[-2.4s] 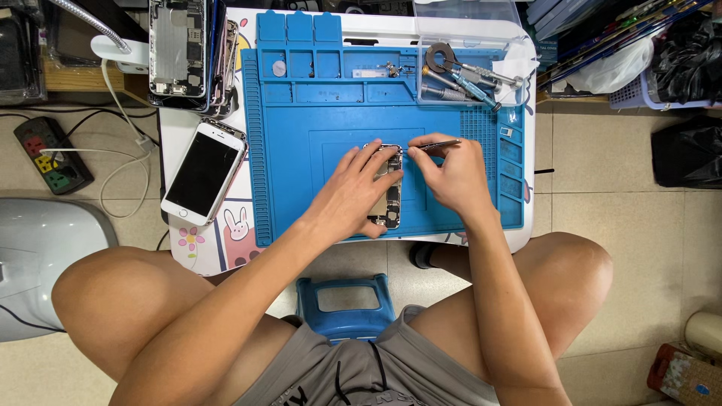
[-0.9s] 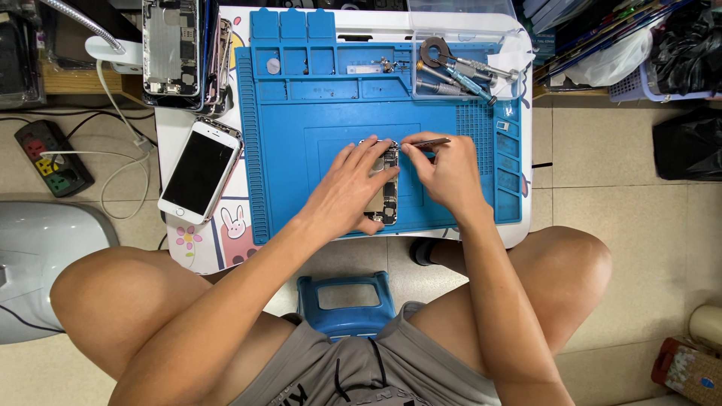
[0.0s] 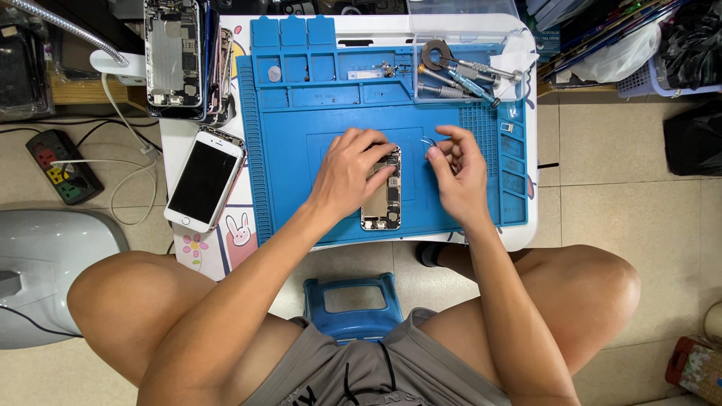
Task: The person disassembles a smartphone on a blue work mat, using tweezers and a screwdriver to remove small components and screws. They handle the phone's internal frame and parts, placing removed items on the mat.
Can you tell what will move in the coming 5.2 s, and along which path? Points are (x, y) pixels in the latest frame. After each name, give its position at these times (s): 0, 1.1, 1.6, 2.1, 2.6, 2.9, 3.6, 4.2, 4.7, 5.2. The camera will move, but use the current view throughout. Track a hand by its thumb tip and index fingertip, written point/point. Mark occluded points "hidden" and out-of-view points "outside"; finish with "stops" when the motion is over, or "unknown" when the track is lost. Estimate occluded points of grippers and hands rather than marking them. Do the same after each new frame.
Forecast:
curved metal tweezers: (442, 153) (421, 164) (416, 164) (402, 161) (405, 161) (430, 155) (436, 142) (419, 157) (413, 157) (408, 156)
right hand: (434, 147)/(438, 130) (404, 154)/(406, 158) (402, 156)/(405, 158) (400, 161)/(407, 163) (399, 160)/(407, 163) (417, 148)/(419, 142) (439, 139)/(424, 129) (408, 148)/(410, 149) stops

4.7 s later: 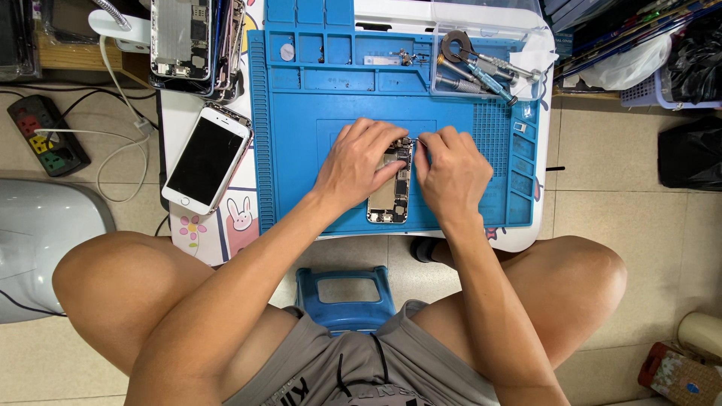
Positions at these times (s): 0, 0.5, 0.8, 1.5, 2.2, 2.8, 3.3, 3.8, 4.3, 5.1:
curved metal tweezers: (426, 150) (421, 149) (422, 147) (459, 140) (442, 167) (428, 173) (422, 173) (416, 177) (418, 177) (422, 171)
left hand: (402, 162)/(406, 132) (403, 161)/(405, 129) (403, 161)/(404, 129) (404, 162)/(402, 146) (401, 182)/(389, 154) stops
right hand: (422, 140)/(422, 140) (422, 140)/(422, 141) (423, 140)/(424, 141) (450, 136)/(451, 128) (422, 163)/(428, 157) (411, 164)/(408, 156) (408, 165)/(407, 162) (407, 165)/(405, 160) (408, 164)/(404, 159) (408, 163)/(407, 150)

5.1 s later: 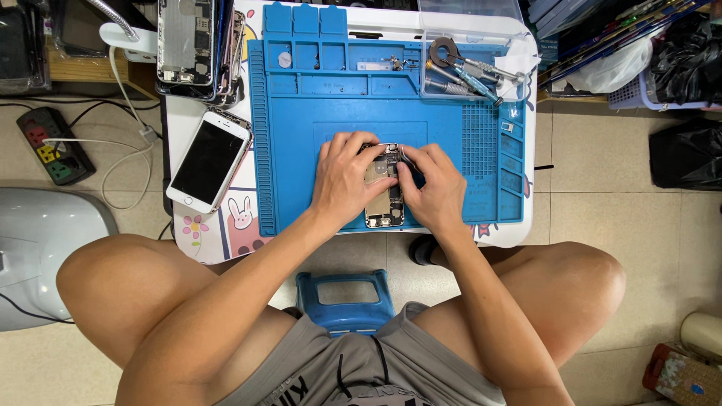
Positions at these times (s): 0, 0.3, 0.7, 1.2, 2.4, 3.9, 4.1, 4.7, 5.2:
curved metal tweezers: (414, 169) (412, 160) (405, 156) (404, 158) (394, 164) (404, 149) (405, 149) (406, 156) (396, 158)

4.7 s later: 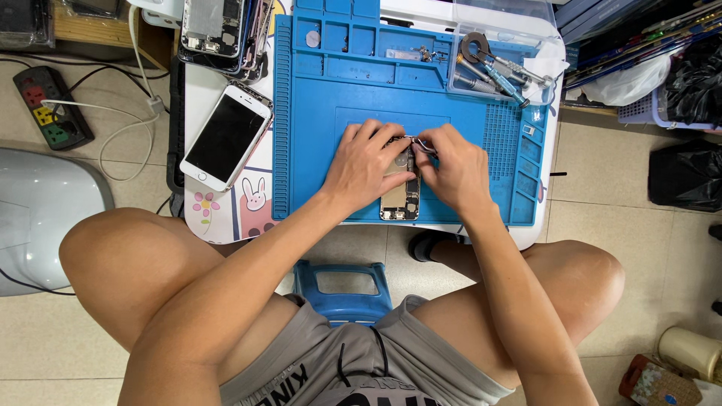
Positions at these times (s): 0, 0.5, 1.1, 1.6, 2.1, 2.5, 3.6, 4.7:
curved metal tweezers: (428, 149) (416, 150) (473, 136) (466, 118) (457, 104) (467, 103) (466, 150) (461, 153)
small black phone component: hidden hidden (439, 132) (435, 113) (429, 104) (433, 99) stops
left hand: (410, 173)/(407, 145) (408, 172)/(405, 145) (413, 174)/(411, 145) (414, 175)/(411, 145) (415, 173)/(413, 145) (415, 174)/(411, 147) (415, 177)/(414, 142) (416, 142)/(411, 142)
right hand: (418, 146)/(420, 142) (416, 150)/(422, 143) (445, 134)/(444, 134) (443, 113)/(440, 103) (436, 101)/(434, 96) (442, 100)/(441, 95) (458, 137)/(451, 122) (473, 143)/(459, 120)

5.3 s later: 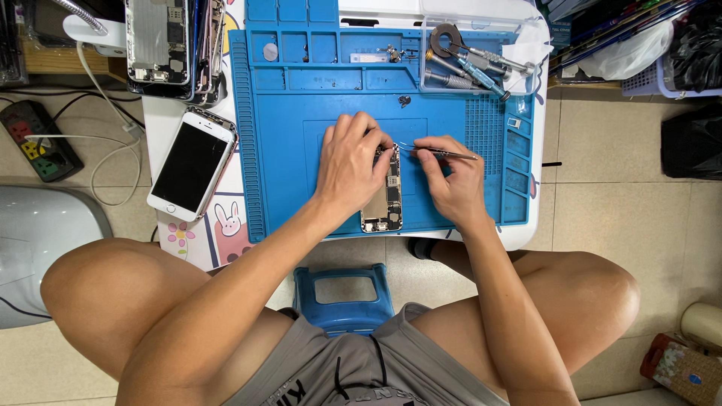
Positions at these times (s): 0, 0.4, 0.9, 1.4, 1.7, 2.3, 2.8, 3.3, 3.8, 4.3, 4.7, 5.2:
curved metal tweezers: (440, 152) (434, 152) (434, 148) (435, 149) (432, 157) (425, 170) (410, 194) (412, 194) (430, 186) (441, 165) stops
right hand: (421, 147)/(413, 143) (418, 148)/(409, 145) (415, 145)/(407, 145) (418, 147)/(407, 153) (414, 151)/(405, 154) (408, 160)/(403, 153) (395, 168)/(393, 160) (397, 167)/(392, 159) (407, 167)/(396, 164) (417, 157)/(414, 152) stops

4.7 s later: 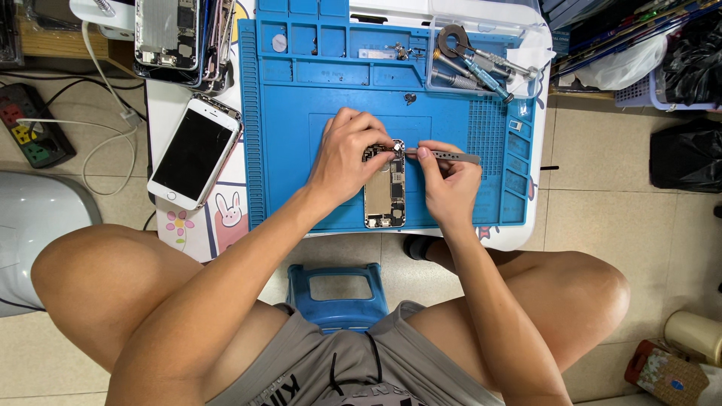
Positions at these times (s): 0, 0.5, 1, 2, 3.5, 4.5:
opened smartphone chassis: (385, 184) (385, 184) (388, 193) (381, 236) hidden (381, 217)
curved metal tweezers: (443, 156) (442, 160) (449, 165) (459, 206) (528, 192) (449, 215)
left hand: (391, 154)/(392, 147) (392, 154)/(396, 136) (396, 154)/(405, 133) (390, 189)/(405, 161) (386, 224)/(414, 222) (388, 202)/(406, 193)
right hand: (421, 147)/(418, 143) (422, 152)/(420, 145) (422, 157)/(421, 147) (434, 197)/(434, 187) (527, 197)/(507, 182) (427, 202)/(420, 191)

